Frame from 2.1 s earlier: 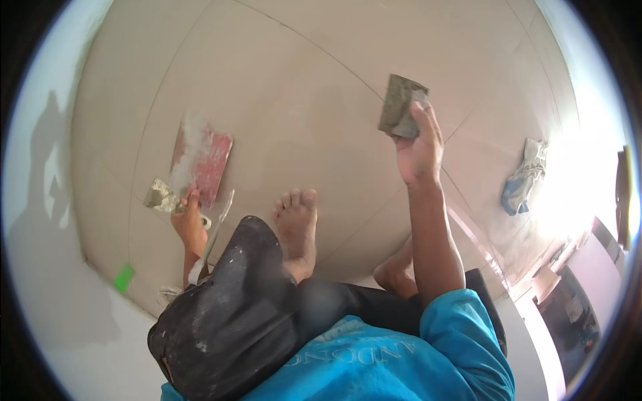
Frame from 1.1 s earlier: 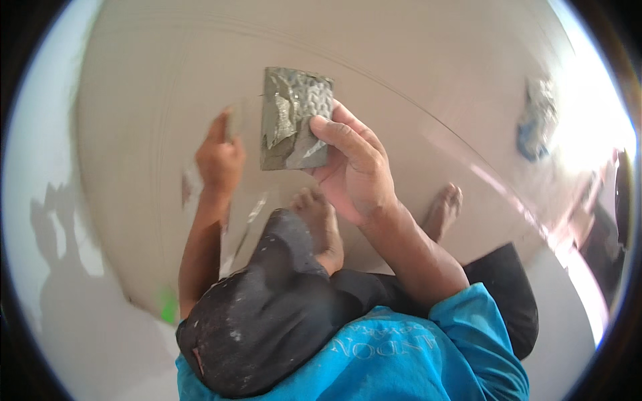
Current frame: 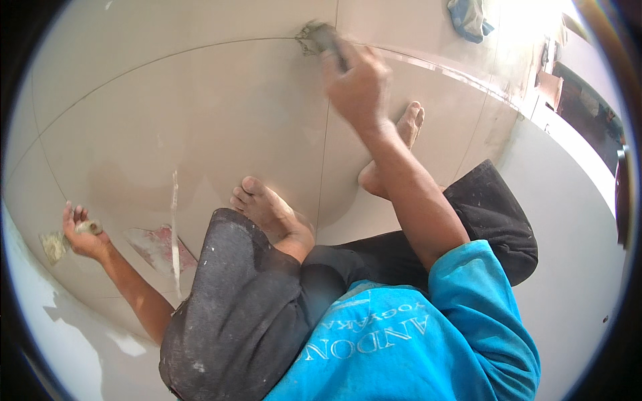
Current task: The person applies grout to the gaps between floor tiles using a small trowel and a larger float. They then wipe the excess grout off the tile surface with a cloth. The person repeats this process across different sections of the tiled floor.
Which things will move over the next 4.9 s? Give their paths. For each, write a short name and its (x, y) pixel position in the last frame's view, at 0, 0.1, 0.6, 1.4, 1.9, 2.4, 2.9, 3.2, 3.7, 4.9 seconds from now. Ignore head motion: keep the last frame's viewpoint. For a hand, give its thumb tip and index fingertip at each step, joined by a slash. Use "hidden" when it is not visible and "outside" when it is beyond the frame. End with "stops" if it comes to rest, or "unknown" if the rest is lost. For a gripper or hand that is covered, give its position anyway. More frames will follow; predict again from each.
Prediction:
small gray rectangular grout spreader: (325, 40) (361, 30) (247, 63) (153, 51) (72, 95) (48, 138) (58, 127) (65, 121) (92, 102) hidden
putty knife with pale handle: (65, 241) (69, 226) (79, 210) (82, 207) (89, 201) (94, 200) (95, 200) (94, 195) (92, 195) (88, 183)
left hand: (70, 218)/(69, 205) (76, 209)/(76, 193) (87, 194)/(92, 181) (91, 190)/(96, 180) (96, 186)/(101, 180) (100, 186)/(102, 179) (99, 186)/(102, 178) (98, 181)/(101, 173) (99, 184)/(104, 177) (93, 174)/(98, 167)
right hand: (339, 55)/(338, 32) (345, 44)/(353, 22) (284, 67)/(274, 42) (181, 77)/(157, 63) (92, 112)/(75, 109) (59, 135)/(48, 137) (36, 136)/(34, 129) (62, 102)/(58, 114) (93, 72)/(87, 94) (35, 113)/(34, 121)

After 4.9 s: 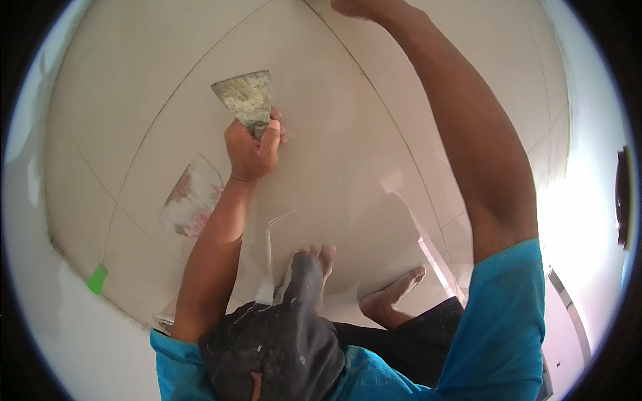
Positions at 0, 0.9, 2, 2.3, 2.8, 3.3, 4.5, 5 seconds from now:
small gray rectangular grout spreader: hidden (455, 248) (441, 255) (448, 237) (448, 270) (454, 258) (448, 264) (468, 283)
putty knife with pale handle: (253, 108) (217, 93) (225, 85) (227, 82) (226, 79) (220, 77) (461, 325) (472, 296)
left hand: (274, 119)/(277, 117) (239, 98)/(248, 97) (247, 89)/(252, 96) (247, 86)/(252, 96) (248, 86)/(253, 89) (244, 82)/(250, 85) (435, 320)/(413, 315) (440, 303)/(425, 291)
right hand: outside (452, 259)/(459, 248) (443, 269)/(451, 261) (440, 246)/(446, 241) (451, 282)/(458, 275) (451, 270)/(456, 262) (446, 270)/(454, 267) (461, 282)/(469, 279)

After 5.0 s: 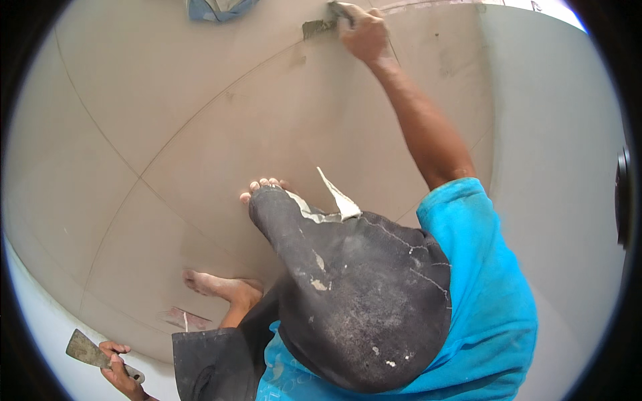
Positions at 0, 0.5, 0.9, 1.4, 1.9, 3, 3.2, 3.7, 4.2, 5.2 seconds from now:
small gray rectangular grout spreader: (339, 13) (347, 25) (308, 34) (368, 25) (318, 25) (276, 58) (306, 54) (244, 71) (229, 79) (154, 176)
putty knife with pale handle: (102, 358) (100, 353) (98, 353) (101, 354) (101, 358) (101, 367) (102, 367) (100, 368) (103, 368) (108, 372)
left hand: (117, 356)/(119, 353) (114, 352)/(118, 348) (113, 353)/(117, 349) (116, 354)/(119, 351) (116, 357)/(119, 353) (115, 365)/(118, 367) (114, 363)/(117, 365) (113, 364)/(116, 363) (114, 364)/(117, 366) (120, 369)/(124, 373)
right hand: (335, 28)/(327, 13) (369, 37)/(358, 24) (327, 34)/(325, 19) (380, 30)/(376, 18) (331, 28)/(333, 16) (296, 67)/(278, 58) (322, 61)/(316, 45) (262, 87)/(243, 77) (240, 92)/(232, 77) (177, 168)/(161, 168)

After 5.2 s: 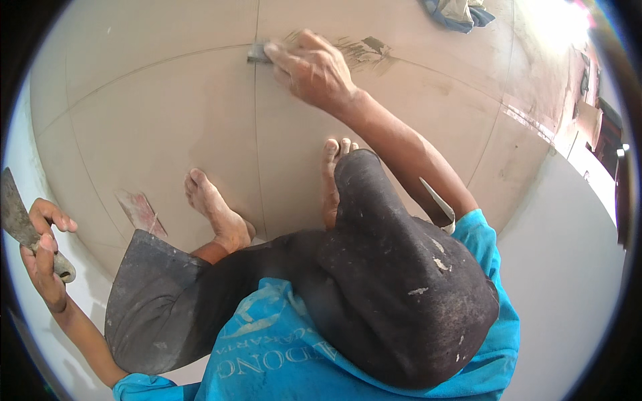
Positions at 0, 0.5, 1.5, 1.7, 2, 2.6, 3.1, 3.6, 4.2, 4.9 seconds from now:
small gray rectangular grout spreader: (261, 53) (293, 48) (430, 74) (295, 43) (246, 53) outside outside hidden (75, 23) hidden
putty knife with pale handle: (30, 234) (30, 242) (27, 229) (26, 222) (21, 210) (230, 11) hidden hidden hidden hidden
white and blue cloth: (456, 13) (456, 13) (456, 13) (456, 13) (456, 13) (456, 13) outside (605, 193) (497, 116) (530, 115)
left hand: (49, 238)/(49, 246) (45, 237)/(46, 242) (44, 230)/(49, 228) (49, 228)/(52, 232) (51, 208)/(58, 218) (315, 2)/(279, 17) (89, 12)/(62, 43) unknown
right hand: (288, 68)/(277, 53) (326, 38)/(306, 45) (430, 83)/(440, 71) (303, 65)/(303, 46) (268, 51)/(262, 40) (373, 8)/outside unknown

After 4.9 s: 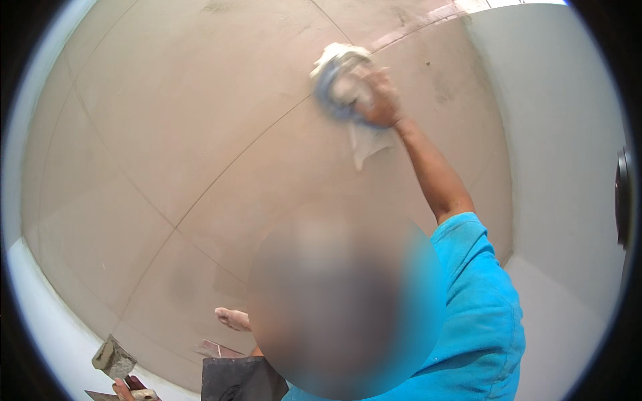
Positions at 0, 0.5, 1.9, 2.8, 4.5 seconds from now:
small gray rectangular grout spreader: (114, 359) (110, 362) (129, 393) (186, 372) (213, 399)
putty knife with pale handle: (118, 397) (119, 400) outside (191, 398) outside
white and blue cloth: (349, 88) (328, 100) (267, 119) (121, 229) (99, 246)
left hand: (118, 382)/(121, 382) (112, 384)/(111, 377) outside (189, 389)/(194, 391) outside
right hand: (348, 97)/(350, 69) (342, 103)/(340, 80) (267, 148)/(258, 129) (139, 217)/(123, 211) (97, 255)/(85, 249)

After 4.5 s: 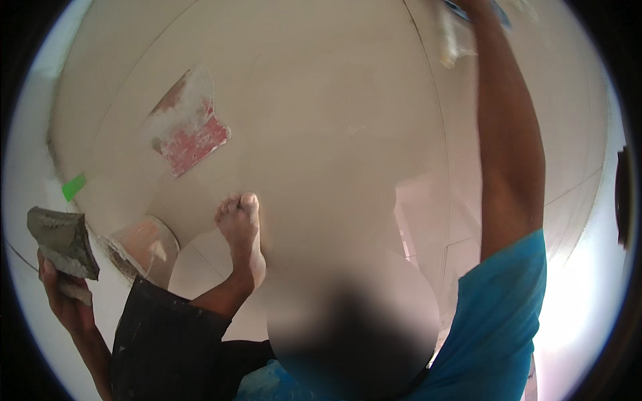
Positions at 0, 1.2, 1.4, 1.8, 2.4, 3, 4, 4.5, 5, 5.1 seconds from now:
small gray rectangular grout spreader: (63, 243) (62, 241) (50, 219) (85, 150) (453, 284) hidden hidden hidden hidden (605, 276)
putty knife with pale handle: (55, 281) (30, 281) hidden (21, 195) outside hidden hidden hidden hidden hidden
white and blue cloth: (471, 18) (422, 220) (314, 101) (530, 294) (410, 301) (519, 352) (569, 308) (566, 316) (563, 339) (563, 339)
left hand: (46, 266)/(51, 233) (37, 272)/(41, 231) (31, 256)/(30, 200) (36, 175)/(48, 146) (404, 377)/(313, 396) unknown
right hand: outside (351, 241)/(356, 208) (247, 131)/(236, 98) (526, 277)/(536, 280) (355, 276)/(371, 268) (516, 336)/(522, 340) (545, 281)/(562, 270) (585, 278)/(589, 275) (578, 304)/(579, 282) (586, 303)/(587, 279)

